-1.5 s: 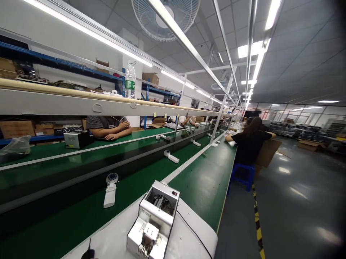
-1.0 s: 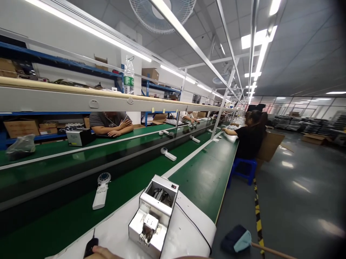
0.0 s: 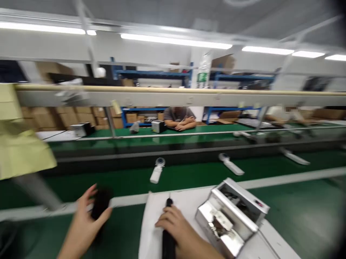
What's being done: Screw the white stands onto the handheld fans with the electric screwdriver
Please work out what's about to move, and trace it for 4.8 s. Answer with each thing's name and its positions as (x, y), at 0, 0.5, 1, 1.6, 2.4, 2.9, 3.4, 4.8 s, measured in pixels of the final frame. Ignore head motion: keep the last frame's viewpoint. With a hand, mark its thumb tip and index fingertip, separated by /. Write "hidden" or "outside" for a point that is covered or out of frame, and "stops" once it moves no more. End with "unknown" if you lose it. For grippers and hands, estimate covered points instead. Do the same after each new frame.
black electric screwdriver: (169, 234) (173, 234) (172, 230) (173, 231) (174, 231) (174, 229) (174, 227) hidden
smartphone: (101, 204) (129, 210) (126, 214) (135, 204) (137, 205) (78, 245) (63, 258) (63, 258)
white handheld fan: (157, 170) (157, 170) (157, 170) (157, 170) (157, 170) (157, 170) (105, 173) outside
left hand: (116, 194)/(101, 183) (121, 193)/(125, 196) (119, 196)/(128, 196) (130, 209)/(132, 192) (132, 208)/(133, 192) (75, 231)/(74, 230) (103, 179)/(99, 179) outside
right hand: (168, 242)/(155, 228) (172, 233)/(158, 226) (173, 233)/(159, 226) stops

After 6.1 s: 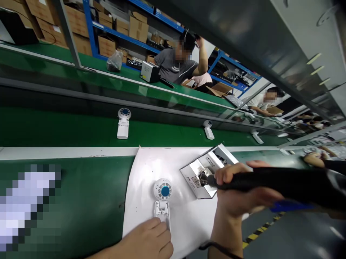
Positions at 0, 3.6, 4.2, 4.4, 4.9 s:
black electric screwdriver: (276, 184) (204, 195) (198, 182) (188, 177) (262, 192)
white handheld fan: (162, 201) (41, 129) stops
white handheld fan: (123, 124) (160, 192) (161, 193) (159, 192) (163, 194)
left hand: (170, 246)/(163, 248) (170, 249)/(164, 239) (169, 251)/(165, 240) (168, 251)/(164, 240) (167, 250)/(163, 244)
right hand: (286, 201)/(246, 167) (230, 206)/(198, 171) (189, 197)/(177, 174) (175, 190)/(170, 175) (242, 203)/(223, 169)

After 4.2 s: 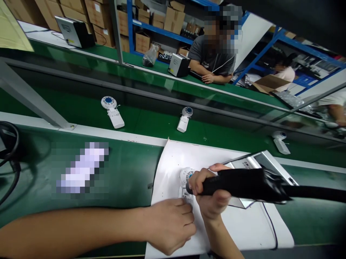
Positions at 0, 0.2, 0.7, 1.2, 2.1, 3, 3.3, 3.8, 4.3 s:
black electric screwdriver: (241, 184) (227, 177) outside (327, 201) (241, 181) outside outside (343, 224) (260, 188)
white handheld fan: (187, 186) (185, 185) (190, 188) (190, 189) (188, 187) (170, 120) stops
white handheld fan: (185, 119) (185, 119) (185, 119) (185, 119) (185, 119) (185, 119) (137, 104) (196, 184) (196, 188)
left hand: (191, 241)/(187, 231) (189, 241)/(186, 230) (188, 240)/(185, 234) (190, 241)/(185, 234) (189, 240)/(186, 232) (145, 123)/(139, 119) (119, 120)/(115, 118) (183, 224)/(184, 222) (197, 241)/(191, 229)
right hand: (230, 197)/(212, 171) (212, 186)/(204, 171) (311, 222)/(276, 178) (330, 211)/(283, 178) (229, 185)/(220, 174) outside (343, 206)/(318, 186) outside/(280, 185) (249, 196)/(232, 173)

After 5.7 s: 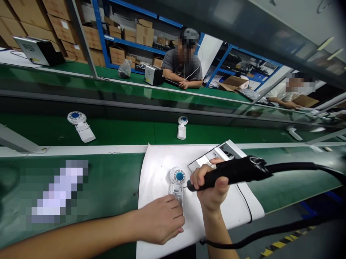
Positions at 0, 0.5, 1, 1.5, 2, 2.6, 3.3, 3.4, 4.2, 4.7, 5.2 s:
black electric screwdriver: (230, 173) (210, 166) (278, 181) (244, 165) (303, 221) (201, 174) (247, 177) (255, 170) (218, 171) (203, 168) (206, 170)
white handheld fan: (176, 185) (176, 185) (156, 161) (104, 133) (104, 133) (104, 133) (104, 133) (104, 133) (104, 133) (104, 133) hidden
white handheld fan: (182, 127) (182, 127) (182, 127) (182, 127) (166, 161) (169, 186) stops
left hand: (183, 233)/(176, 226) (183, 232)/(177, 224) (160, 187)/(159, 188) (149, 139)/(152, 135) (176, 188)/(172, 187) (179, 236)/(175, 228) stops
right hand: (228, 178)/(213, 165) (201, 170)/(197, 164) (257, 182)/(242, 157) (232, 167)/(229, 157) (326, 243)/(271, 190) (191, 178)/(186, 167) (219, 177)/(216, 159) (229, 168)/(231, 158) (210, 175)/(201, 165) (195, 171)/(191, 165) (194, 173)/(191, 165)

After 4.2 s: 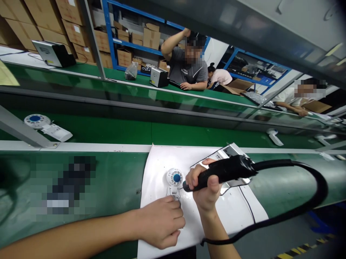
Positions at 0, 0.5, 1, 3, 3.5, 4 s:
black electric screwdriver: (221, 172) (206, 168) (209, 170) (311, 193) (290, 173) outside
right hand: (212, 175)/(204, 165) (198, 171)/(194, 165) (197, 173)/(194, 165) (318, 191)/(303, 184) (295, 170)/(283, 166) outside

